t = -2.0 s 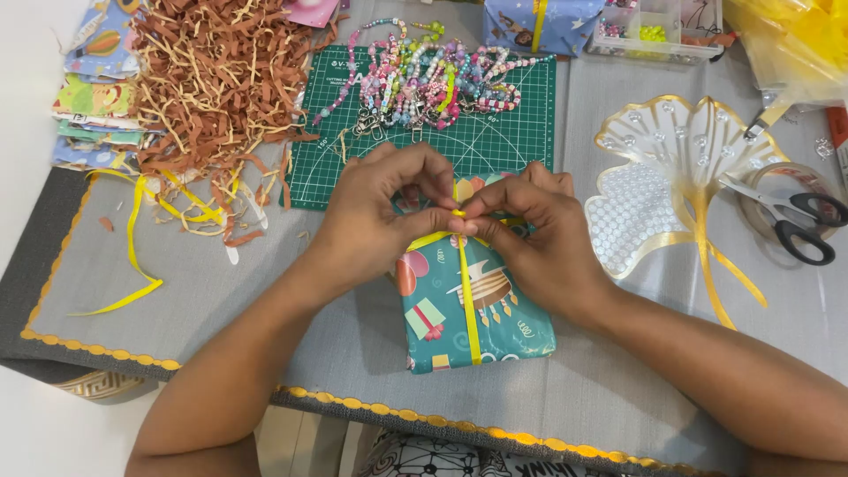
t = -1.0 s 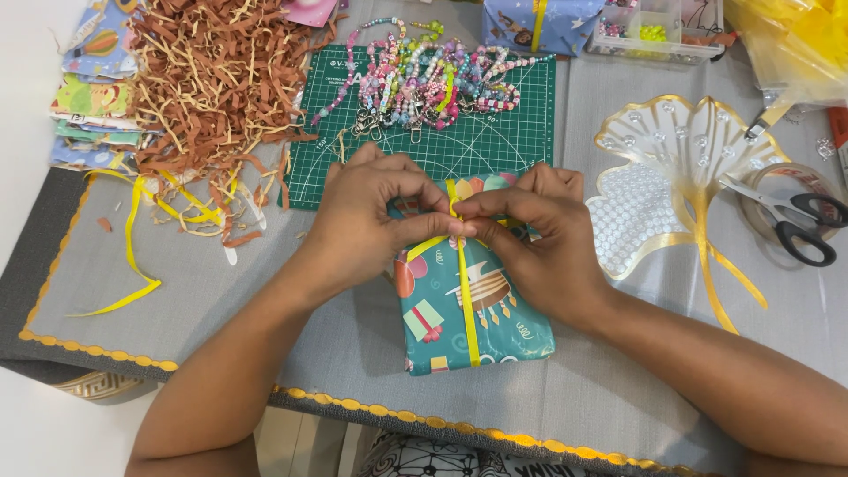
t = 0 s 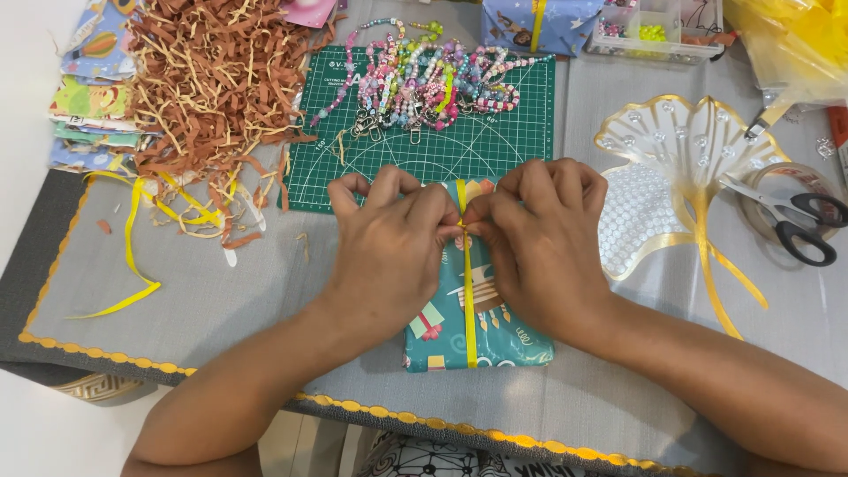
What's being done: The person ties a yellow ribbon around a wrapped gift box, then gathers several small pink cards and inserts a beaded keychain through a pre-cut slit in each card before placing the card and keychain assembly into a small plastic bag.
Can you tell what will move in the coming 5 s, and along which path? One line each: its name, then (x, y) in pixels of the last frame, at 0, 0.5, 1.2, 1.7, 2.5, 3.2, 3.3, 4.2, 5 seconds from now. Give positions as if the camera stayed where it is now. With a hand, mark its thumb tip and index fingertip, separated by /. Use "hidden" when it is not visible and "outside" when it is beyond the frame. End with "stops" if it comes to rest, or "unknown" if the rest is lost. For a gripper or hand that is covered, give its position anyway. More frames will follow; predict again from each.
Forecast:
left hand: (440, 209)/(442, 229) (432, 204)/(451, 227) (459, 229)/(446, 228) (462, 230)/(447, 228) (467, 237)/(451, 233) (459, 212)/(446, 220) (466, 213)/(449, 216) (463, 210)/(469, 198) (465, 214)/(462, 211)
right hand: (480, 218)/(476, 216) (484, 218)/(481, 222) (480, 215)/(476, 204) (462, 235)/(481, 235) (490, 236)/(493, 236) (503, 263)/(509, 258) (501, 259)/(503, 252) (499, 251)/(495, 244) (492, 278)/(484, 276)

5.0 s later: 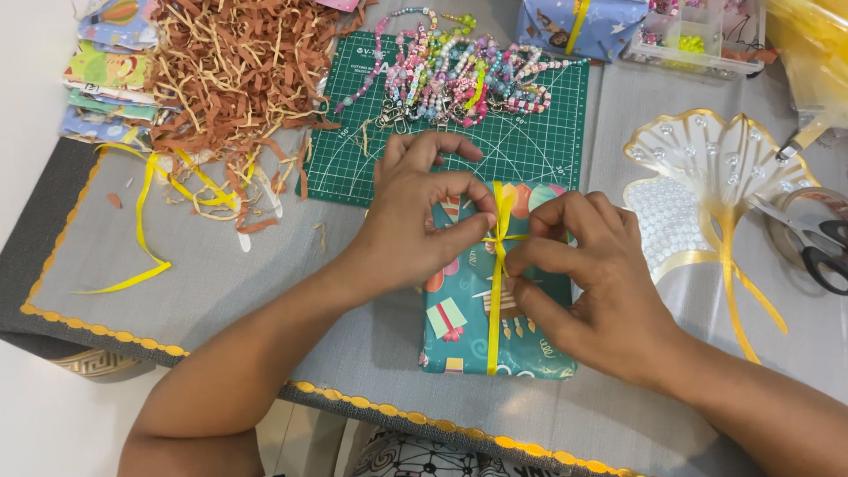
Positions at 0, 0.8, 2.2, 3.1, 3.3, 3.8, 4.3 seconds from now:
left hand: (493, 216)/(489, 213) (493, 214)/(487, 213) (474, 234)/(500, 193) (487, 234)/(487, 235) (493, 256)/(482, 248) (477, 228)/(493, 221) (507, 223)/(501, 219)
right hand: (517, 285)/(509, 281) (518, 279)/(522, 281) (532, 234)/(540, 176) (532, 219)/(527, 194) (526, 226)/(490, 215) (543, 193)/(520, 182) (529, 209)/(521, 203)

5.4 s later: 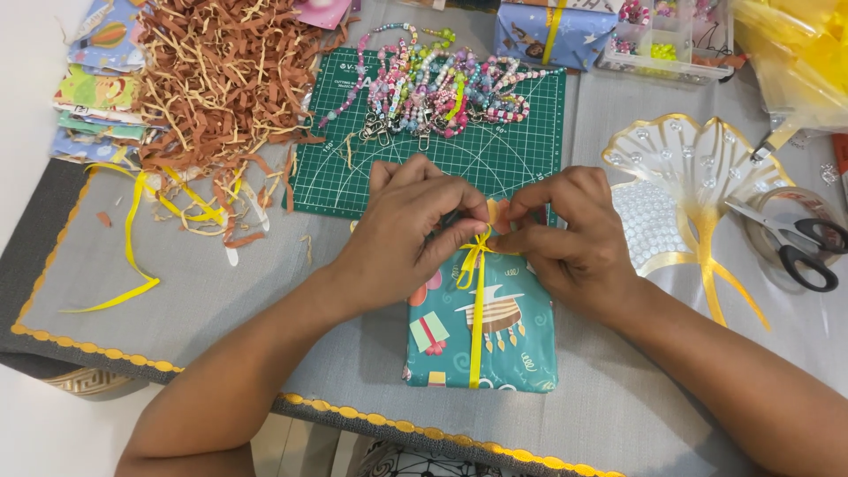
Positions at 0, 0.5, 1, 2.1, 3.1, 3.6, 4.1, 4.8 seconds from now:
left hand: (486, 224)/(478, 225) (460, 234)/(465, 225) (459, 227)/(464, 224) (474, 229)/(470, 233) (453, 267)/(442, 268) (466, 281)/(462, 278) (453, 275)/(457, 278) (461, 239)/(448, 239)
right hand: (511, 223)/(492, 246) (520, 217)/(499, 212) (493, 242)/(495, 239) (479, 291)/(475, 271) (506, 213)/(491, 190) (486, 232)/(489, 218) (490, 224)/(493, 222) (496, 218)/(495, 197)

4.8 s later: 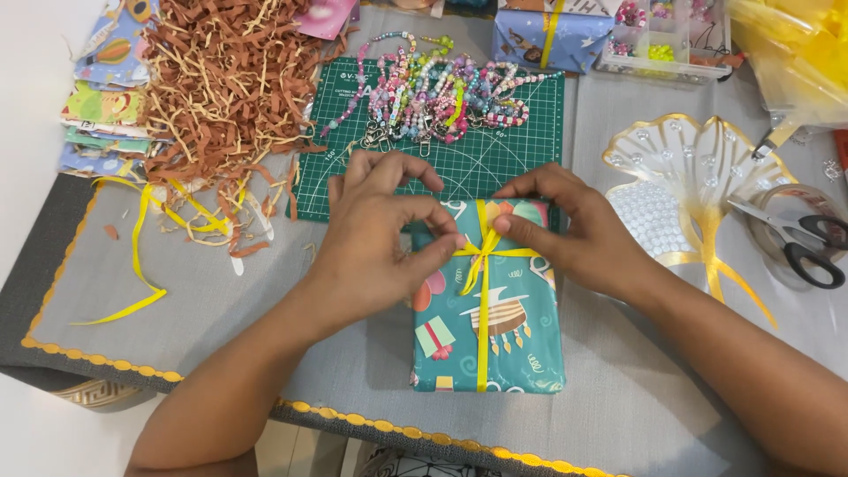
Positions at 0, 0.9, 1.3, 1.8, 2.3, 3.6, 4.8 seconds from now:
teal wrapped gift box: (486, 295) (495, 230) (524, 169) (500, 179) (447, 130) outside outside
yellow ribbon with bow: (484, 252) (501, 198) (533, 146) (501, 173) (446, 120) outside outside
left hand: (465, 243)/(452, 243) (420, 196)/(425, 181) (475, 212)/(443, 136) (479, 199)/(458, 148) (434, 157)/(401, 109) (455, 184)/(442, 143) (456, 191)/(444, 149)
right hand: (499, 221)/(498, 201) (570, 166)/(548, 130) (614, 111)/(591, 86) (569, 158)/(585, 80) (505, 241)/(503, 147) outside outside

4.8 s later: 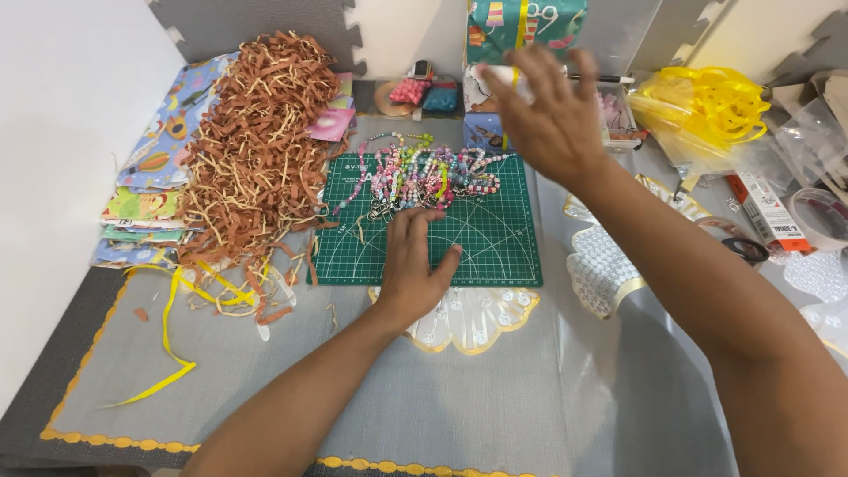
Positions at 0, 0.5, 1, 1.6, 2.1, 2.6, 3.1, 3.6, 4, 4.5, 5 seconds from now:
left hand: (458, 247)/(444, 216) (458, 250)/(446, 218) (461, 255)/(450, 223) (449, 245)/(438, 214) (381, 206)/(384, 188) (397, 223)/(377, 196) (383, 191)/(366, 186) (354, 133)/(340, 128) (346, 133)/(324, 104) (323, 109)/(326, 99) (300, 110)/(281, 76)
right hand: (499, 90)/(482, 64) (483, 149)/(463, 103) (491, 175)/(509, 153) (430, 274)/(417, 238) (427, 297)/(421, 269) (529, 302)/(524, 268) (606, 307)/(593, 279) (608, 299)/(593, 277) (607, 306)/(590, 279) (467, 227)/(462, 210) (337, 121)/(355, 102)

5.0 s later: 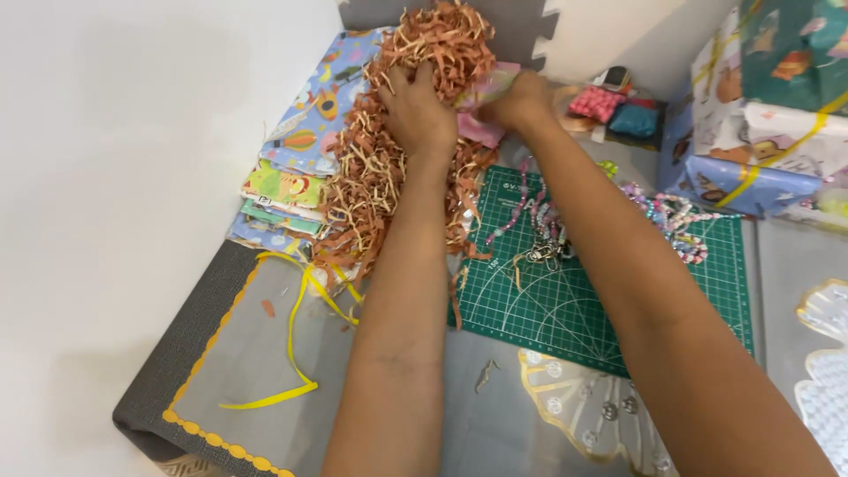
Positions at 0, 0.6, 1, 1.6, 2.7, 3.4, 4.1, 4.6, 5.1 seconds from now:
small pink heart card: (480, 127) (485, 109) (542, 73) (602, 245) (521, 295) (429, 224) (577, 243) (541, 287) (588, 244)
small yellow heart card: hidden hidden (522, 43) (561, 223) (471, 294) (375, 228) (491, 264) (504, 284) (562, 211)
stack of pink-purple keychain cards: (493, 87) (502, 62) (547, 44) (603, 204) (499, 267) (403, 193) (465, 234) (477, 259) (474, 255)
left hand: (438, 104)/(428, 63) (421, 102)/(414, 62) (435, 114)/(420, 73) (424, 82)/(448, 52) (525, 285)/(536, 273) (406, 226)/(448, 208) (494, 286)/(489, 239) (517, 315)/(502, 260) (470, 273)/(476, 260)
right hand: (475, 123)/(501, 104) (496, 92)/(517, 58) (560, 55)/(588, 14) (613, 237)/(615, 185) (537, 245)/(529, 241) (497, 191)/(464, 151) (596, 255)/(609, 236) (548, 287)/(552, 254) (601, 244)/(611, 229)

